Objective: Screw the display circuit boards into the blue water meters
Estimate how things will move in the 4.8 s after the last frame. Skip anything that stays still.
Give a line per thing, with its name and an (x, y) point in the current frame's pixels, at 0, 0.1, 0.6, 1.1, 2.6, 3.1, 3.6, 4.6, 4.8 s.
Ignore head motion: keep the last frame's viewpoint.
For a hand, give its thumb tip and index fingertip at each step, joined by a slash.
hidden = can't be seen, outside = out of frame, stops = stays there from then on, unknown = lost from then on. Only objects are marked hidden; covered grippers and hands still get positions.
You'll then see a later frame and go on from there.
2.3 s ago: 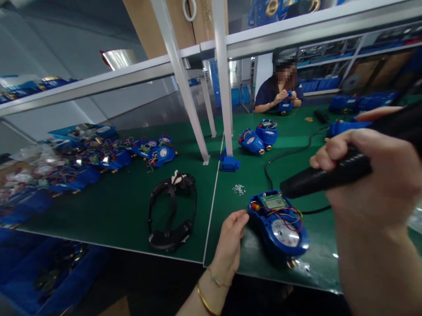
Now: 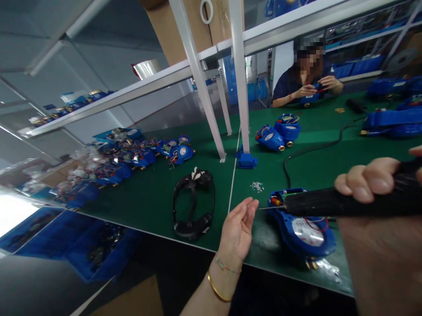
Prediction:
black electric screwdriver: (363, 198) (359, 195) (354, 194) (346, 193) (377, 113) (327, 133) (309, 151) (343, 199) hidden
blue water meter: (305, 230) (305, 230) (305, 230) (305, 230) (303, 221) (302, 223) (303, 223) (314, 145) hidden
left hand: (246, 207)/(249, 200) (246, 205)/(250, 200) (241, 198)/(244, 212) (250, 212)/(246, 200) (291, 205)/(274, 197) (300, 211)/(292, 203) (302, 211)/(298, 210) (315, 132)/(310, 141) unknown
right hand: (396, 170)/outside (380, 177)/(392, 157) (358, 181)/(373, 160) (364, 180)/(373, 159) (319, 126)/(332, 117) (291, 141)/(299, 133) (277, 161)/(280, 150) (344, 200)/(344, 189) unknown

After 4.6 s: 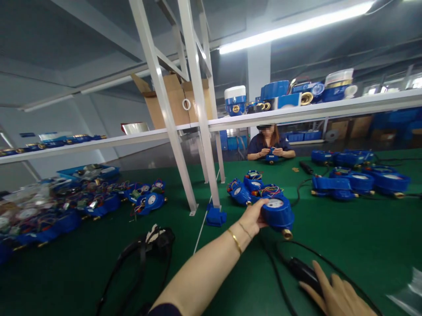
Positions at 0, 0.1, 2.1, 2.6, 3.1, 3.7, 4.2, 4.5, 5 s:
black electric screwdriver: (313, 280) hidden hidden hidden outside stops
blue water meter: (274, 209) hidden hidden (278, 185) stops
blue water meter: (149, 203) (149, 203) hidden (105, 232) (170, 226) (259, 308) (262, 308) outside outside

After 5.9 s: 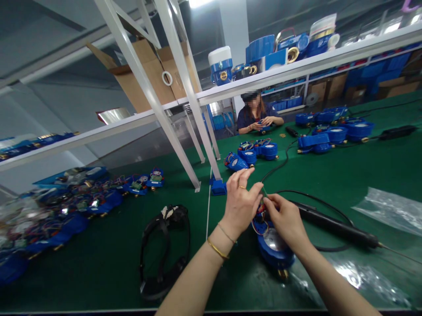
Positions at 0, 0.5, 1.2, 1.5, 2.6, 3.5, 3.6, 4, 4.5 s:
blue plastic display holder: (219, 187) (219, 187) (219, 187) (219, 187) (215, 186) (183, 221) (187, 221) (195, 220) (223, 213)
left hand: (259, 193)/(262, 188) (257, 191)/(258, 190) (225, 256)/(223, 257) (229, 258)/(220, 249) (210, 188)/(210, 190) (199, 227)/(195, 227) (203, 231)/(199, 230) (208, 231)/(209, 233) (216, 209)/(218, 217)
right hand: (263, 198)/(261, 203) (262, 201)/(258, 202) (272, 201)/(272, 204) (273, 201)/(272, 202) (277, 203)/(278, 204) unknown

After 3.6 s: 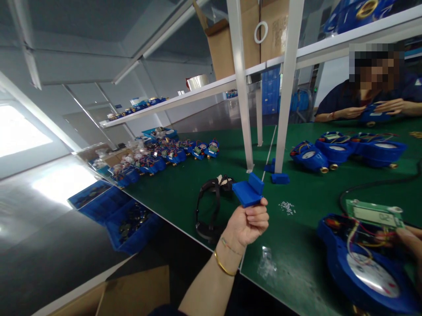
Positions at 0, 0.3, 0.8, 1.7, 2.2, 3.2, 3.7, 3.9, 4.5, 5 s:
green display circuit board: hidden hidden hidden (370, 206) (365, 204) (363, 204) (362, 203) (363, 205) (361, 204) (360, 209)
blue plastic display holder: (249, 190) (257, 193) (288, 199) (343, 195) (352, 196) (350, 199) (355, 196) (357, 197) (361, 199) (360, 204)
left hand: (263, 206)/(261, 204) (268, 208)/(272, 211) (281, 192)/(279, 201) (343, 201)/(329, 202) (350, 205)/(342, 205) (346, 199)/(344, 203) (346, 198)/(350, 202) (346, 198)/(349, 201) (348, 197)/(348, 204) (371, 217)/(351, 208)

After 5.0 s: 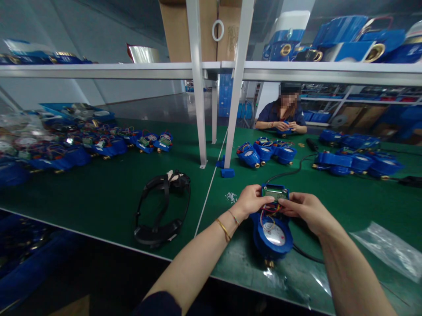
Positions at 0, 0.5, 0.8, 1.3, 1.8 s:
green display circuit board: (275, 195) (280, 197) (280, 197) (283, 206) (280, 208)
blue plastic display holder: (275, 191) (279, 193) (279, 195) (283, 203) (285, 206)
left hand: (280, 200)/(270, 195) (279, 205)/(270, 191) (279, 210)/(271, 186) (267, 215)/(269, 205) (269, 222)/(258, 207)
right hand: (275, 202)/(281, 204) (278, 203)/(283, 200) (287, 201)/(290, 193) (295, 210)/(293, 203) (294, 210)/(293, 202)

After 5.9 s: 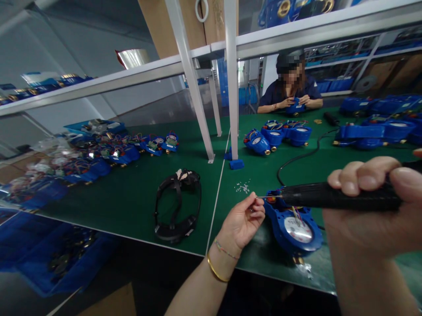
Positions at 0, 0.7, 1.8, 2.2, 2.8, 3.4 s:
black electric screwdriver: (353, 195) (362, 201) outside outside outside (374, 130)
left hand: (253, 195)/(253, 198) (257, 196)/(256, 202) (255, 192)/(264, 202) (291, 211)/(280, 183) (290, 207)/(284, 190) (290, 207)/(284, 189)
right hand: (396, 182)/outside (409, 192)/outside outside unknown

